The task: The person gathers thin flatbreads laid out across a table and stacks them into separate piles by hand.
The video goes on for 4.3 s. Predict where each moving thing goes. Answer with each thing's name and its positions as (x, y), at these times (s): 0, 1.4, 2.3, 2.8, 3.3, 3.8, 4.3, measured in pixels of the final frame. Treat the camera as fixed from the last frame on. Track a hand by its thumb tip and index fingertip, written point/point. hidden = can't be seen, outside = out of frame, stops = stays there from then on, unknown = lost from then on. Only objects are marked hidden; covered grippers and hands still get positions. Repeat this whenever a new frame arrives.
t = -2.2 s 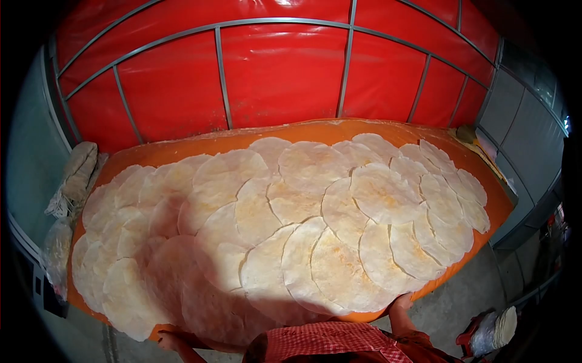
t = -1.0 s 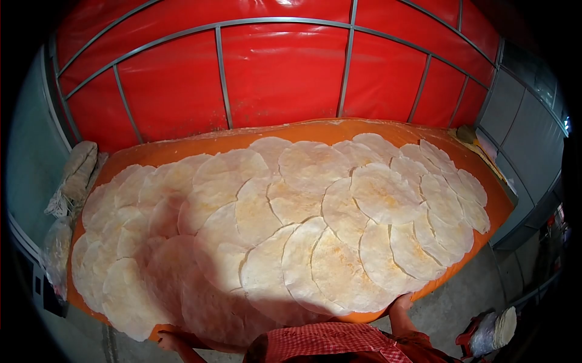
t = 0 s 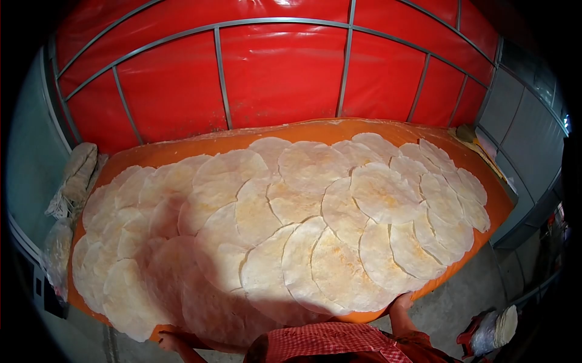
left hand: (156, 331)/(164, 340) (163, 323)/(164, 327) (168, 342)/(170, 342) (298, 324)/(296, 324) (391, 322)/(389, 320) (433, 313)/(432, 311) (482, 264)/(481, 262)
right hand: (412, 290)/(407, 300) (412, 289)/(407, 299) (411, 288)/(403, 296) (404, 292)/(404, 298) outside (448, 330)/(446, 330) (476, 309)/(475, 312)

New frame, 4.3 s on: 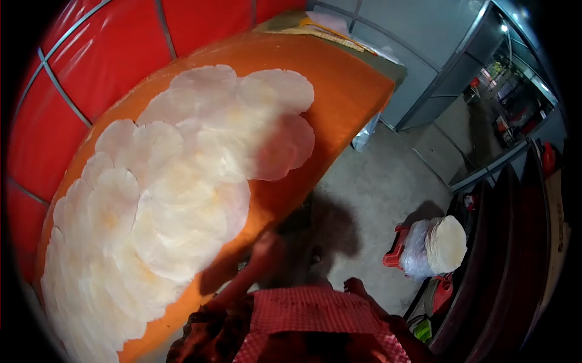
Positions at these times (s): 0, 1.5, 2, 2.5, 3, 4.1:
thin white flatbread pair: (276, 93) (278, 81) (228, 15) (206, 77) (207, 75) (321, 76)
left hand: (281, 249)/(278, 245) (254, 183)/(255, 186) (254, 181)/(255, 184) (253, 183)/(252, 183) (253, 179)/(254, 180) (256, 183)/(254, 186)
right hand: (344, 279)/(345, 282) (274, 83)/(273, 85) (226, 17)/(223, 18) (216, 91)/(214, 91) (217, 93)/(214, 90) (295, 89)/(288, 84)

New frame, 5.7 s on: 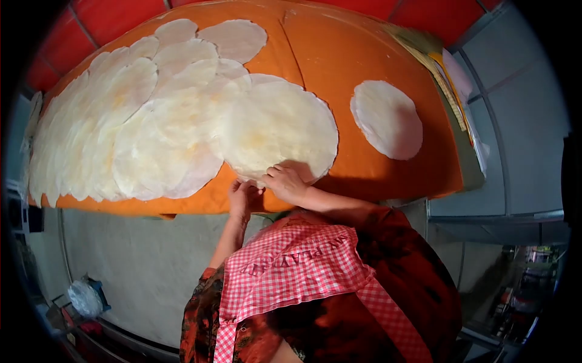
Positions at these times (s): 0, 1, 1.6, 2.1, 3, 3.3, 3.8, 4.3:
yellow-centred flatbread stack: (280, 131) (348, 48) (351, 89) stops
pale round flatbread stack: (186, 63) (186, 63) (186, 63) (186, 63) (170, 84) (174, 105) (183, 138) (184, 143)
right hand: (266, 186)/(267, 181) (398, 49)/(394, 41) (298, 127)/(298, 126) (219, 115)/(216, 116) (145, 75)/(142, 76) (173, 157)/(171, 158) (202, 172)/(198, 174) (199, 185)/(195, 180)

